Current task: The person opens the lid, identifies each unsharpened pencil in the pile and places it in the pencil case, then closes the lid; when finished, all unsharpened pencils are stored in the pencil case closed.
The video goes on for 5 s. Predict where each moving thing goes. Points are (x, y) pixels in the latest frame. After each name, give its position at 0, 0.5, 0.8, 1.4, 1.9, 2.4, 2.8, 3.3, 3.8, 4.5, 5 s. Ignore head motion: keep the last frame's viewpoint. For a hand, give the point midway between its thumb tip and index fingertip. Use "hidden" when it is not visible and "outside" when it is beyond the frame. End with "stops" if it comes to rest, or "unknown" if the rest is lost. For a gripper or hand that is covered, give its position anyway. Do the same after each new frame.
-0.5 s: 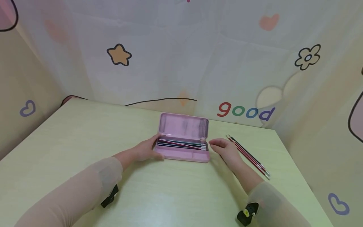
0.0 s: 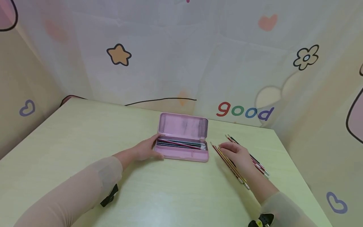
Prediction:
yellow unsharpened pencil: hidden (235, 167) (235, 167) (235, 167) (235, 167) (237, 167) (244, 158) (229, 153) (218, 149) (199, 144) (194, 142)
right hand: (219, 144) (241, 160) (249, 171) (253, 182) (250, 184) (254, 180) (261, 168) (250, 162) (240, 156) (222, 146) (216, 143)

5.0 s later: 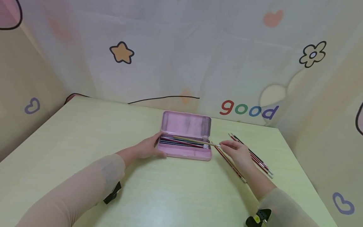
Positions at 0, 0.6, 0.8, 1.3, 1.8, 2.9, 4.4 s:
pink pencil case with hinged lid: (185, 137) (185, 137) (185, 137) (185, 137) (185, 137) (185, 137) (186, 146)
yellow unsharpened pencil: (196, 141) (188, 141) (187, 139) (185, 138) (185, 139) (185, 139) hidden
right hand: (219, 141) (211, 139) (210, 139) (209, 138) (212, 142) (210, 153) (211, 153)

